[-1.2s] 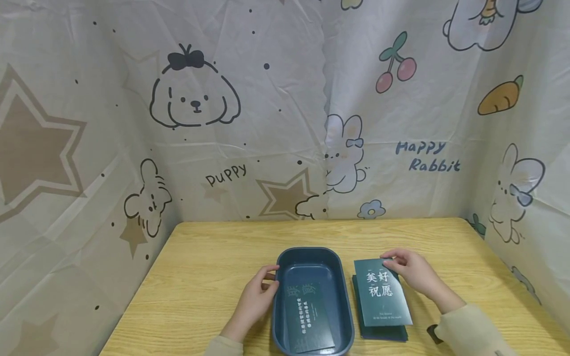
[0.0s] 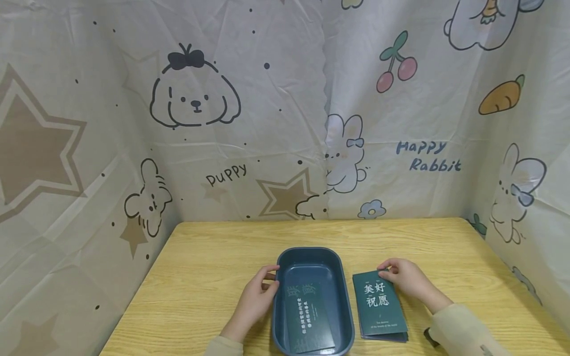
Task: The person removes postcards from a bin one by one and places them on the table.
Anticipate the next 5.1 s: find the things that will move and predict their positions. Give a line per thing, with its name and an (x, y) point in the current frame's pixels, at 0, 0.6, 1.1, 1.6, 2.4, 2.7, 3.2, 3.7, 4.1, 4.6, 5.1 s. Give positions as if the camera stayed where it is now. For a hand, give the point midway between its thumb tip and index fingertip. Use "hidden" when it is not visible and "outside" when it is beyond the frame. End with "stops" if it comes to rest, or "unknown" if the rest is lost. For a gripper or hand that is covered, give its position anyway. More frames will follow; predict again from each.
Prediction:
right hand: (369, 268) (371, 271) (371, 272) (370, 274) (370, 274) (370, 275) (351, 263) (327, 249) (308, 261) (296, 276) (299, 288)

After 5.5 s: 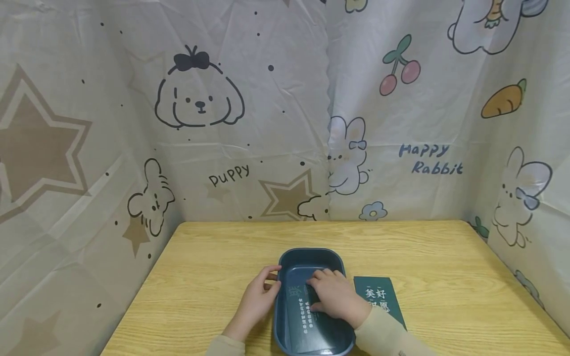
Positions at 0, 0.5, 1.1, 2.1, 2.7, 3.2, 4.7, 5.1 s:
green postcard with two vertical text columns: (311, 318) (309, 318) (308, 317) (308, 310) (308, 300) (334, 286) (383, 296) (383, 303)
right hand: (302, 292) (302, 292) (301, 292) (302, 276) (307, 265) (329, 248) (370, 261) (370, 268)

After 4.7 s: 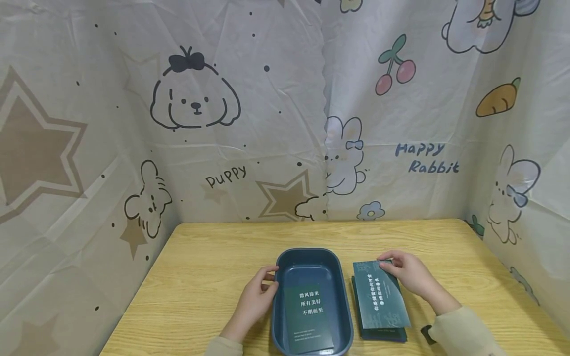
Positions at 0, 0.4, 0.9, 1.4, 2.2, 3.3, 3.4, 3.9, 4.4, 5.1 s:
green postcard with two vertical text columns: (381, 294) (382, 301) (381, 303) (379, 304) (380, 307) (380, 309) (380, 309) (379, 299) stops
right hand: (368, 259) (368, 266) (367, 268) (367, 269) (370, 274) (370, 275) (370, 275) (360, 268) (334, 259) (302, 279)

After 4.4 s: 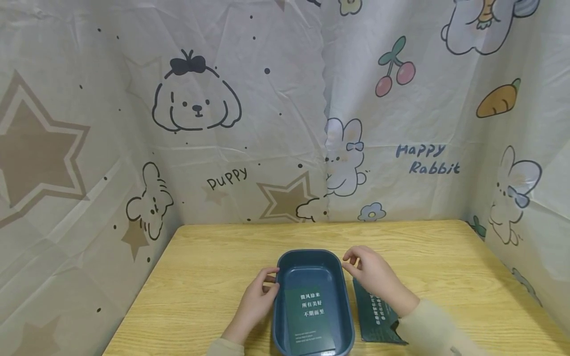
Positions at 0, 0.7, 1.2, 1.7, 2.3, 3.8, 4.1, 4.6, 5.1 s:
right hand: (335, 261) (303, 281) (299, 292) (301, 296) (302, 296) (304, 286) stops

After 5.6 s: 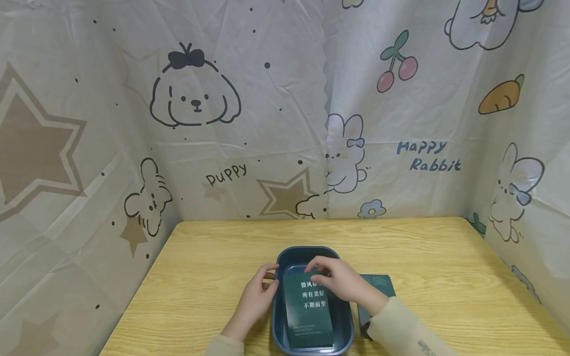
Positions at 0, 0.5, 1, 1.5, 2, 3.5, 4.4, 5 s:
green postcard with three horizontal text lines: (308, 309) (325, 284) (358, 281) (377, 287) (380, 296) stops
right hand: (302, 271) (324, 250) (352, 245) (368, 254) (369, 263) (370, 271) stops

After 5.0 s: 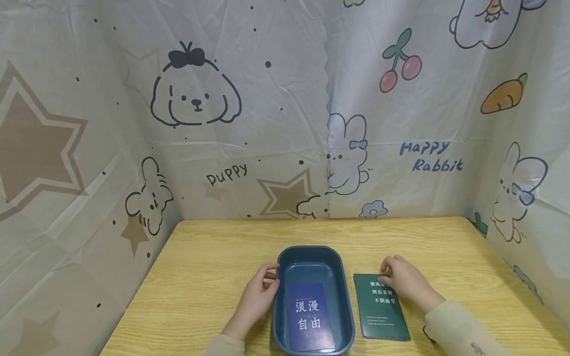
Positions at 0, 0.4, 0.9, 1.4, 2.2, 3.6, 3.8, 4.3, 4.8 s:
right hand: (370, 272) (365, 263) (340, 248) (312, 255) (299, 283) (304, 290) (304, 290) (304, 289) (303, 283)

